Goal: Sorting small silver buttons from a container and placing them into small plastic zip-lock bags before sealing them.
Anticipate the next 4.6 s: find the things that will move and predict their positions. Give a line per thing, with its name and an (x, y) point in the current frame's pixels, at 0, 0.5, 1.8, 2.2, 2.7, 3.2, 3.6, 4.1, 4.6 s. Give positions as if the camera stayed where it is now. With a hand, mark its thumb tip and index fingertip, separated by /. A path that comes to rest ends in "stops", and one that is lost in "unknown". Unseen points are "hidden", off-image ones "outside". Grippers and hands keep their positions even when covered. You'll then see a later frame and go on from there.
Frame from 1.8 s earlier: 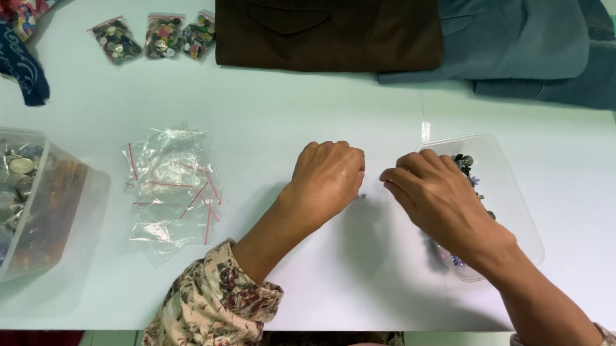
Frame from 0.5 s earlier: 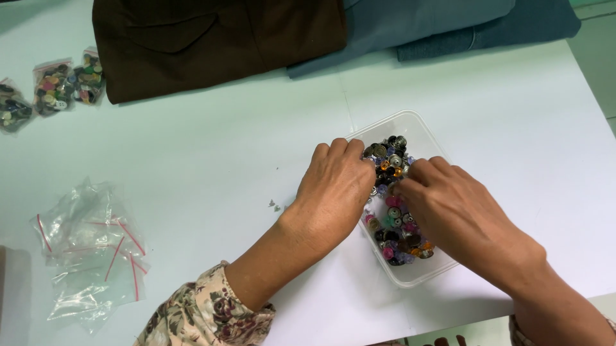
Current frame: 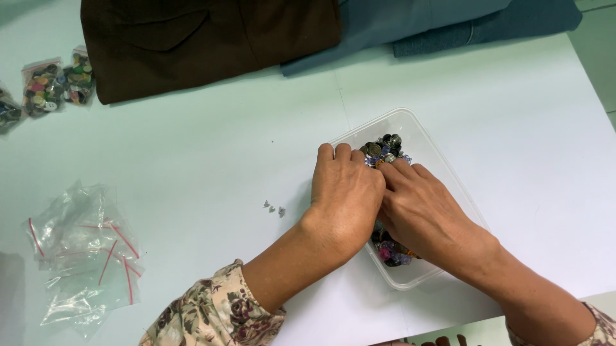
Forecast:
small silver button: hidden hidden (371, 200) (365, 196) (275, 212) (274, 216) (274, 218) stops
small silver button: hidden hidden hidden hidden (294, 217) (281, 210) stops
left hand: (353, 200)/(356, 191) (353, 196)/(356, 185) (357, 206)/(358, 208) (348, 200)/(347, 201) (255, 212)/(253, 225) (248, 204)/(249, 212) (347, 225)/(348, 224) (382, 184)/(386, 175) (364, 204)/(366, 210)
right hand: (380, 209)/(386, 201) (376, 202)/(384, 199) (388, 199)/(384, 195) (379, 198)/(377, 198) (296, 222)/(299, 216) (295, 211)/(291, 203) (408, 249)/(383, 247) (417, 208)/(380, 189) (394, 217)/(395, 224)

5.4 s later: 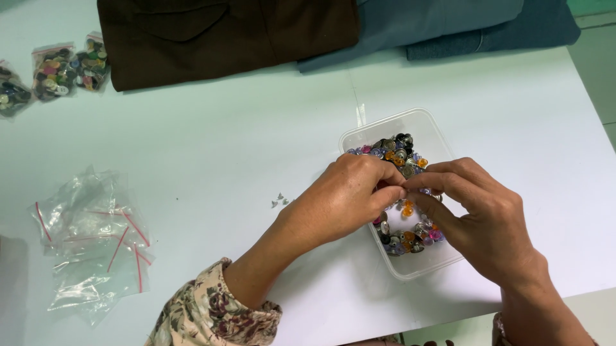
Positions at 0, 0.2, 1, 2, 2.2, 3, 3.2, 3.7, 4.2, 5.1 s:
small silver button: hidden hidden hidden hidden hidden (398, 198) (396, 200) (328, 214) (273, 208) hidden
left hand: (398, 190)/(402, 207) (386, 185)/(389, 196) (284, 223)/(283, 227) (353, 214)/(361, 216) (377, 202)/(385, 211) (399, 206)/(397, 192) (400, 209)/(400, 205) (323, 215)/(339, 218) (263, 211)/(270, 206) (399, 203)/(416, 189)
right hand: (412, 194)/(412, 186) (407, 206)/(404, 203) (323, 227)/(329, 222) (411, 213)/(407, 198) (407, 209)/(417, 213) (402, 206)/(404, 198) (403, 211)/(402, 200) (334, 224)/(330, 218) (287, 218)/(277, 214) (447, 227)/(394, 230)

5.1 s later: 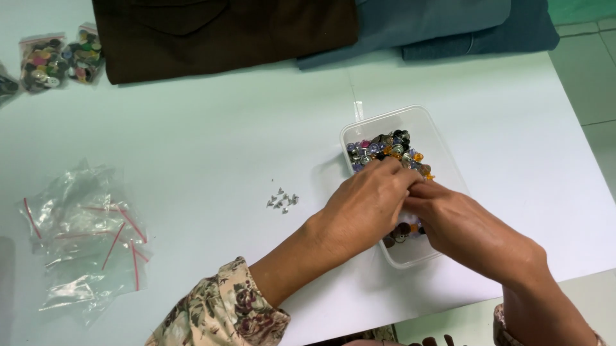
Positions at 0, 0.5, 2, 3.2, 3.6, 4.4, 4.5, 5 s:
clear plastic tub of mixed buttons: (406, 185) (406, 185) (406, 185) (406, 185) (406, 185) (394, 188) stops
small silver button: hidden hidden hidden (405, 202) (291, 225) (273, 222) (271, 221) (260, 219)
left hand: (400, 198)/(417, 185) (401, 185)/(410, 175) (403, 198)/(398, 201) (398, 201)/(392, 205) (284, 223)/(277, 230) (298, 212)/(293, 207) (331, 224)/(329, 211) (380, 210)/(391, 196)
right hand: (446, 221)/(394, 225) (430, 223)/(386, 222) (419, 202)/(426, 199) (421, 199)/(434, 214) (347, 217)/(351, 212) (383, 199)/(378, 177) (417, 197)/(413, 180) (426, 210)/(395, 189)

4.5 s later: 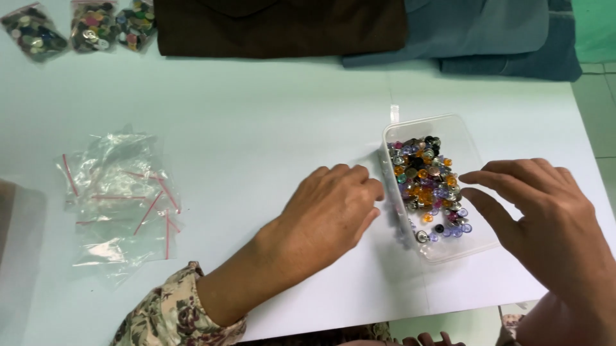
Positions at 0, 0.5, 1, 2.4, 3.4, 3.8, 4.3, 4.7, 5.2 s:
small silver button: (305, 207) (292, 204) stops
left hand: (376, 214)/(374, 202) (410, 210)/(423, 197) (412, 217)/(425, 193) (447, 180)/(451, 188) (284, 190)/(301, 189) (288, 188)/(309, 188) (401, 201)/(416, 199) (413, 183)/(423, 189) (412, 182)/(420, 190)
right hand: (466, 197)/(463, 180) (463, 212)/(434, 190) (465, 215)/(443, 213) (447, 206)/(446, 202) (335, 189)/(339, 189) (366, 187)/(359, 170) (470, 204)/(429, 180) (467, 191)/(447, 176) (447, 199)/(443, 208)

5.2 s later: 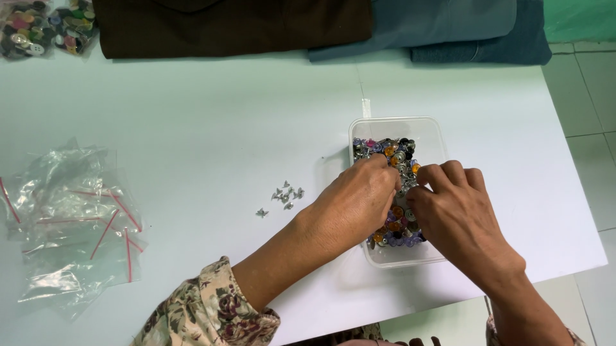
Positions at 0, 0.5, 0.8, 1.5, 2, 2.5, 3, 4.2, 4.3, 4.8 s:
left hand: (384, 185)/(394, 191) (407, 181)/(406, 189) (402, 183)/(396, 194) (389, 187)/(390, 199) (270, 195)/(281, 195) (332, 193)/(338, 202) (370, 196)/(387, 185) (401, 184)/(390, 195) (403, 183)/(397, 186) (392, 174)/(385, 184)
right hand: (422, 199)/(418, 207) (412, 191)/(414, 180) (402, 193)/(411, 183) (406, 190)/(405, 185) (298, 201)/(303, 196) (401, 178)/(399, 168) (414, 186)/(408, 179) (411, 183)/(410, 184) (413, 180)/(412, 179) (399, 189)/(402, 189)

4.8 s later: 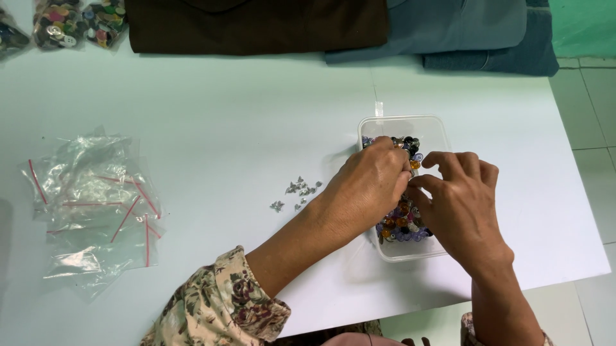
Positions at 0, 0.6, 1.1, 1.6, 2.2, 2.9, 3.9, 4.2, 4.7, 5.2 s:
left hand: (405, 171)/(398, 181) (355, 175)/(356, 183) (256, 196)/(265, 195) (328, 188)/(315, 193) (389, 181)/(397, 189) (424, 174)/(410, 190) (415, 175)/(409, 182) (417, 182)/(410, 192) (303, 200)/(299, 207) (248, 202)/(252, 185)
right hand: (410, 188)/(413, 188) (405, 185)/(404, 186) (328, 189)/(332, 192) (412, 176)/(404, 165) (426, 186)/(432, 196) (434, 179)/(431, 173) (433, 180)/(433, 189) (427, 185)/(430, 189) (333, 204)/(335, 200) (323, 204)/(300, 178)

